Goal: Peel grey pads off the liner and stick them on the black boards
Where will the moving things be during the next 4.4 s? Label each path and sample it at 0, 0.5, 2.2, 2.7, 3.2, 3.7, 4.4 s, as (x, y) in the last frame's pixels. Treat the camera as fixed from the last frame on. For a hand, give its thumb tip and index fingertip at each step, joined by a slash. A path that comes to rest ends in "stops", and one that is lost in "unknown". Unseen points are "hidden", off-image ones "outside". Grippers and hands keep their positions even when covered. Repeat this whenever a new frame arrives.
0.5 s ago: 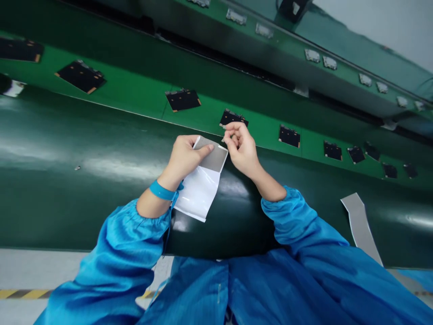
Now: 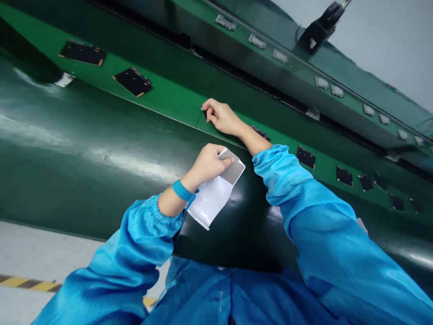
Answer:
white liner sheet with grey pads: (216, 187) (216, 189) hidden (214, 201) (214, 200) (214, 197) (217, 181)
right hand: (210, 118)/(201, 112) (216, 122)/(208, 117) (163, 99)/(166, 96) (172, 105)/(175, 98) (183, 109)/(184, 104) unknown

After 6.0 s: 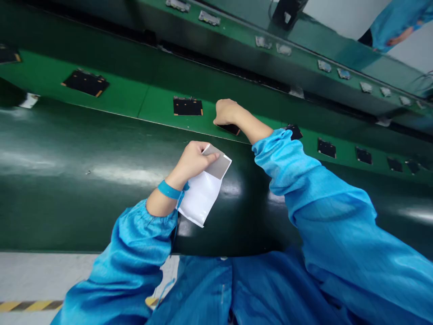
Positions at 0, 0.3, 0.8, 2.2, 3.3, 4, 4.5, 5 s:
white liner sheet with grey pads: (205, 184) (206, 181) (206, 181) (205, 184) (205, 184) (204, 194) (204, 193) (203, 187)
left hand: (221, 155)/(216, 159) (220, 150)/(215, 153) (219, 152)/(211, 157) (219, 152)/(215, 156) (220, 153)/(215, 157) (221, 164)/(217, 168) (221, 163)/(219, 168) (218, 156)/(213, 161)
right hand: (208, 123)/(213, 114) (222, 125)/(229, 129) (224, 149)/(226, 153) (221, 121)/(214, 115) (230, 121)/(236, 103) (161, 111)/(163, 108) (172, 114)/(175, 111) (185, 115)/(191, 107)

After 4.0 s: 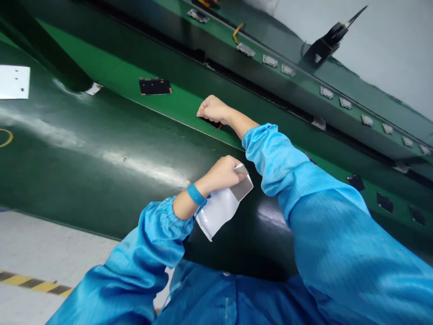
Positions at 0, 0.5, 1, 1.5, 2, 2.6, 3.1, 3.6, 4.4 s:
white liner sheet with grey pads: (223, 202) (223, 201) (224, 195) (232, 185) (232, 188) (231, 192) (227, 196) (224, 199) (225, 201)
left hand: (245, 177)/(240, 180) (245, 176)/(241, 180) (245, 168)/(237, 172) (245, 159)/(236, 164) unknown
right hand: (195, 117)/(199, 115) (204, 122)/(209, 119) (214, 124)/(222, 118) (246, 156)/(245, 157) (244, 154)/(243, 160) (245, 159)/(242, 155) (238, 133)/(237, 119) (215, 124)/(200, 112) (226, 130)/(212, 119)

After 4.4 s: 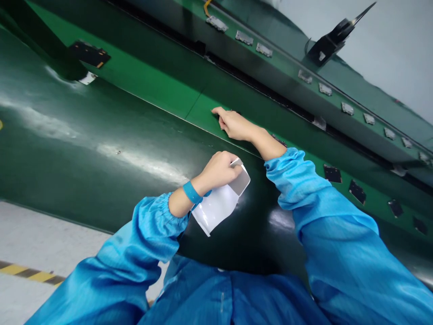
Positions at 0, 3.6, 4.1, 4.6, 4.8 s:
white liner sheet with grey pads: (220, 198) (218, 164) (225, 173) (233, 183) (229, 178)
right hand: (225, 126)/(211, 115) (241, 141)/(243, 127) unknown

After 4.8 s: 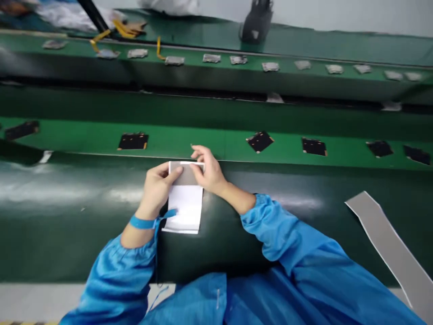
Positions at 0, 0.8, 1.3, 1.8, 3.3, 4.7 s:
white liner sheet with grey pads: (185, 196) (185, 205) (188, 203) (190, 212) (192, 216) (189, 208)
left hand: (186, 169)/(183, 168) (189, 172)/(185, 182) (190, 172)/(184, 183) (199, 179)/(193, 189) (201, 181)/(199, 188) (192, 173)/(191, 184)
right hand: (191, 164)/(190, 149) (192, 165)/(186, 151) (197, 157)/(193, 143) (173, 134)/(164, 120) (187, 151)/(176, 138) (191, 169)/(194, 152)

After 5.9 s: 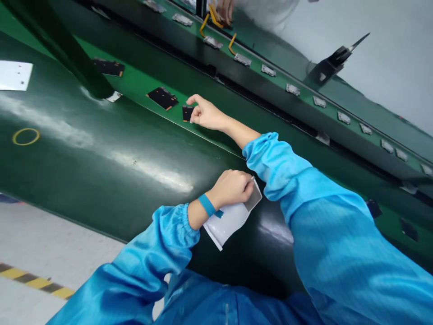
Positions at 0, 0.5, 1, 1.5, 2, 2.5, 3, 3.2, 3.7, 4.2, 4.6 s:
white liner sheet with grey pads: (231, 214) (231, 215) (231, 214) (231, 214) (231, 218) (231, 219) (232, 217) (231, 215) (233, 201) (238, 199) (238, 194)
left hand: (250, 184)/(245, 190) (252, 185)/(249, 190) (252, 184)/(247, 190) (253, 184)/(248, 189) (253, 188)/(248, 191) (256, 188)/(250, 192) (254, 187)/(251, 192) (252, 185)/(248, 191) (248, 172)/(240, 180) (250, 171)/(241, 179) (259, 173)/(250, 161)
right hand: (193, 120)/(187, 107) (197, 123)/(186, 113) (203, 127)/(194, 118) (212, 135)/(204, 117) (185, 113)/(189, 114) (190, 116)/(193, 116) (199, 123)/(199, 120) (202, 126)/(203, 120) (251, 166)/(250, 166) (261, 170)/(263, 172) (261, 173)/(261, 168)

